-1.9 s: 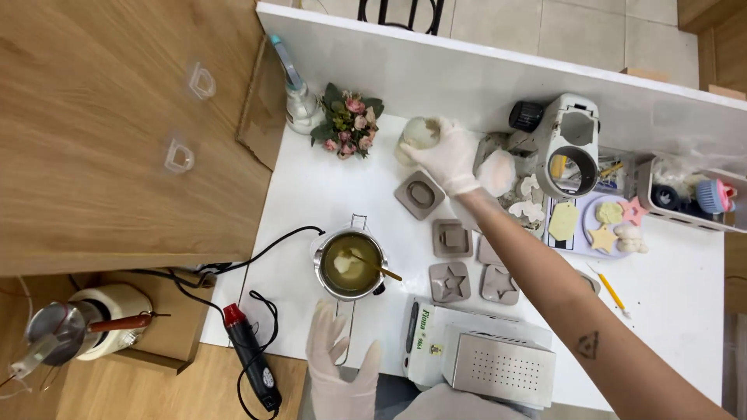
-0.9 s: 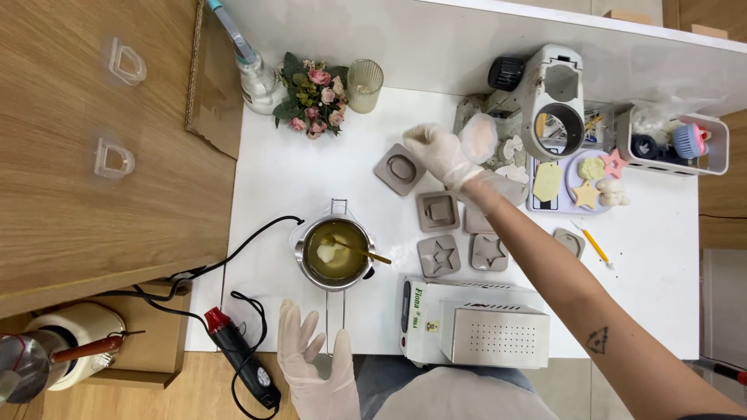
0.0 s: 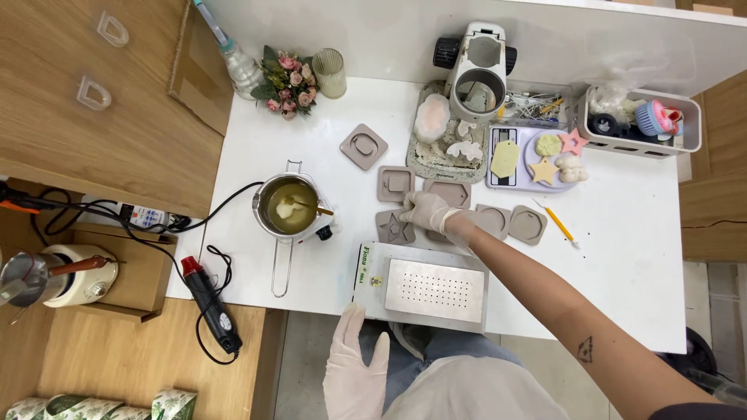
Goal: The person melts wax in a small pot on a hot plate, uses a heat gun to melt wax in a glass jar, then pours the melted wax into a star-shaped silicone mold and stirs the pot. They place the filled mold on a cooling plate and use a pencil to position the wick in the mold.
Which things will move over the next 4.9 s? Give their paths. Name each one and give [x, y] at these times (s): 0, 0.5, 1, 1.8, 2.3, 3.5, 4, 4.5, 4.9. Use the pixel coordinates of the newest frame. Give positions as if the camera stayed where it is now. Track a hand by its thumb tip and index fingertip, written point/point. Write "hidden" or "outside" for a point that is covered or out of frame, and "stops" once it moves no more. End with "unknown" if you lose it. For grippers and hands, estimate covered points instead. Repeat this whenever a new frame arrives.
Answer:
large star silicone mold: [394, 226] [421, 258] [413, 288] [423, 272] stops
black heat gun with red nozzle: [211, 306] [211, 306] [211, 306] [229, 270] [239, 284] [357, 390] [388, 385] [371, 367] [423, 361]
left hand: [387, 337]/[358, 305] [421, 397]/[393, 358] outside [167, 364]/[176, 354] [214, 315]/[203, 300] [225, 344]/[240, 338] [182, 336]/[218, 360] [165, 254]/[195, 249] [151, 237]/[170, 230]
right hand: [402, 220]/[411, 213] [435, 241]/[446, 239] [428, 279]/[441, 276] [210, 316]/[229, 282] [212, 321]/[237, 306] outside/[327, 407] outside/[346, 401] outside/[330, 368] outside/[385, 363]

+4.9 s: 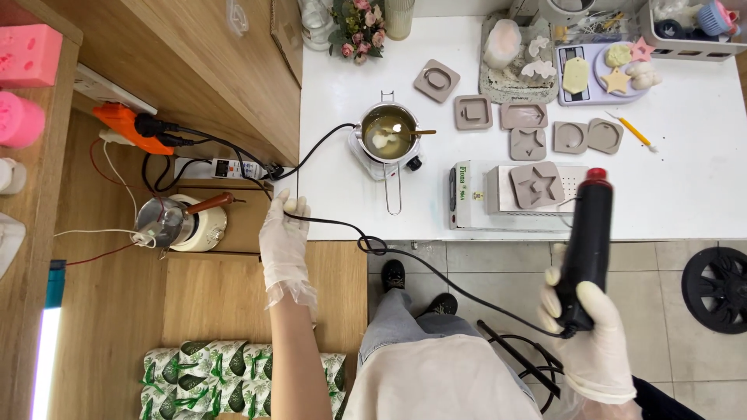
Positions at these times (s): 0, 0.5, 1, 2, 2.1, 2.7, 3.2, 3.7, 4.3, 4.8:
black heat gun with red nozzle: [586, 250] [716, 292] outside outside outside outside [691, 217] outside outside [739, 145]
left hand: [275, 199]/[286, 192] [232, 198]/[238, 193] [289, 202]/[297, 202] [410, 233]/[393, 217] [481, 262]/[468, 230] [549, 308]/[586, 269] [552, 312]/[563, 256] [470, 317]/[437, 303] [488, 299]/[470, 293] [501, 294]/[470, 291]
right hand: [586, 286]/[560, 252] [701, 271]/[689, 258] outside [585, 311]/[557, 314] [588, 313]/[559, 308] [644, 331]/[619, 292] [558, 302]/[599, 262] [633, 227]/[664, 206] [614, 227]/[640, 206] [617, 227]/[650, 207]

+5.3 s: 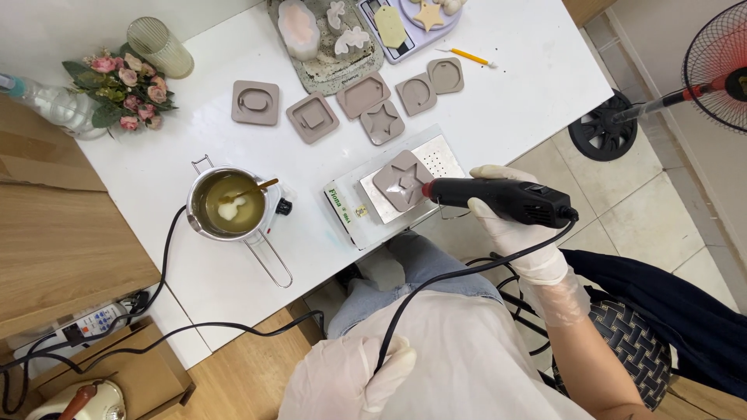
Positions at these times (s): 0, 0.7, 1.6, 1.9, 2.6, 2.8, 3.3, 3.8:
black heat gun with red nozzle: [500, 198] [488, 218] [482, 192] [491, 193] [477, 178] [476, 172] [365, 117] [368, 122]
left hand: [408, 357]/[388, 355] [401, 362]/[386, 346] [379, 376]/[387, 350] [398, 358]/[390, 336] [400, 359]/[388, 333] [396, 360]/[388, 333] [341, 336]/[338, 309] [340, 335]/[340, 312]
right hand: [473, 203]/[489, 170] [462, 224]/[475, 189] [454, 200]/[466, 166] [461, 200]/[477, 167] [449, 183]/[465, 152] [447, 174]/[462, 144] [348, 143]/[351, 124] [350, 153]/[362, 128]

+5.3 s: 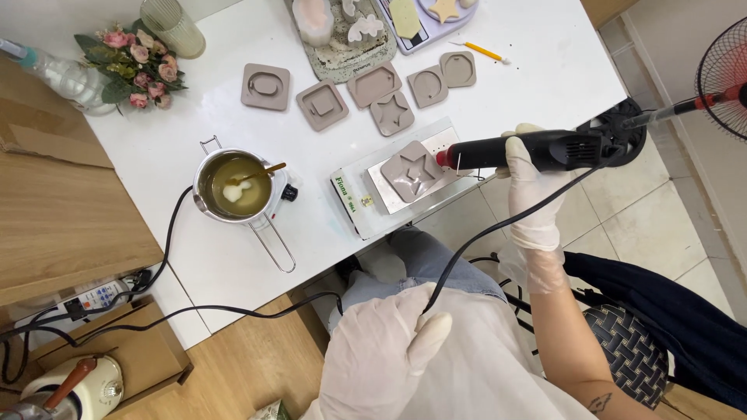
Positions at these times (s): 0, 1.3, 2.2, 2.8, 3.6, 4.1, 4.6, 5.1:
black heat gun with red nozzle: [525, 152] [505, 155] [419, 50] [245, 93] [288, 146] [150, 288] [175, 297] [206, 300]
left hand: [440, 320]/[420, 285] [430, 329]/[414, 294] [330, 273]/[328, 266] [117, 183]/[144, 184] [81, 268]/[104, 247] outside outside outside
right hand: [505, 146]/[515, 132] [478, 155]/[491, 132] [388, 61]/[395, 44] [222, 81]/[238, 74] [275, 177]/[250, 157] [148, 314]/[147, 278] [174, 322]/[173, 284] [213, 322]/[201, 285]

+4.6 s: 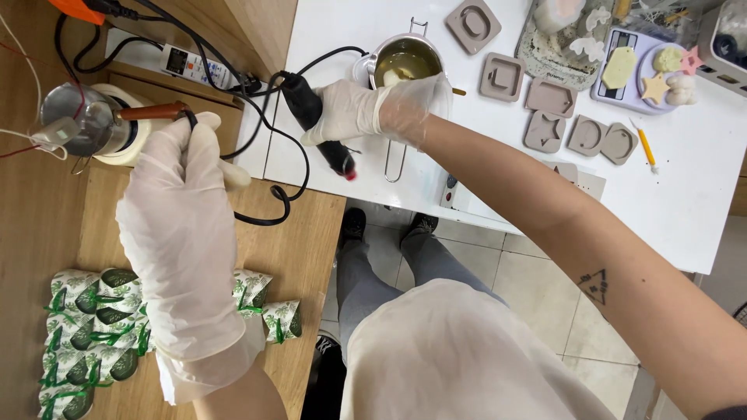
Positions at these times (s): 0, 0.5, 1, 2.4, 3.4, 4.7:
black heat gun with red nozzle: [317, 125] [333, 150] [339, 151] [485, 130] [358, 123] [376, 243]
left hand: [203, 129]/[210, 119] [220, 132]/[221, 123] [226, 134]/[230, 126] [406, 136]/[399, 130] [206, 144]/[213, 112] [244, 236]/[264, 208]
right hand: [306, 143]/[320, 114] [328, 171]/[336, 135] [330, 169]/[340, 137] [466, 133]/[482, 130] [338, 150]/[359, 126] [370, 254]/[370, 239]

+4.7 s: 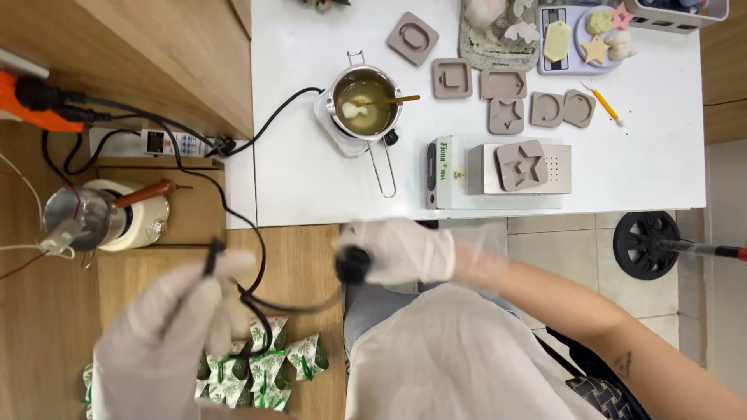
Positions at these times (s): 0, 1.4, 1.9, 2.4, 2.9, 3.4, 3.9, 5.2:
black heat gun with red nozzle: [354, 261] [508, 272] [640, 226] [642, 224] [610, 202] [618, 203] [602, 233] [325, 252]
right hand: [350, 273]/[347, 259] [508, 285]/[498, 262] [607, 217]/[637, 196] [604, 216]/[633, 194] [579, 196]/[616, 174] [584, 191]/[626, 178] [575, 223]/[615, 205] [366, 286]/[352, 245]

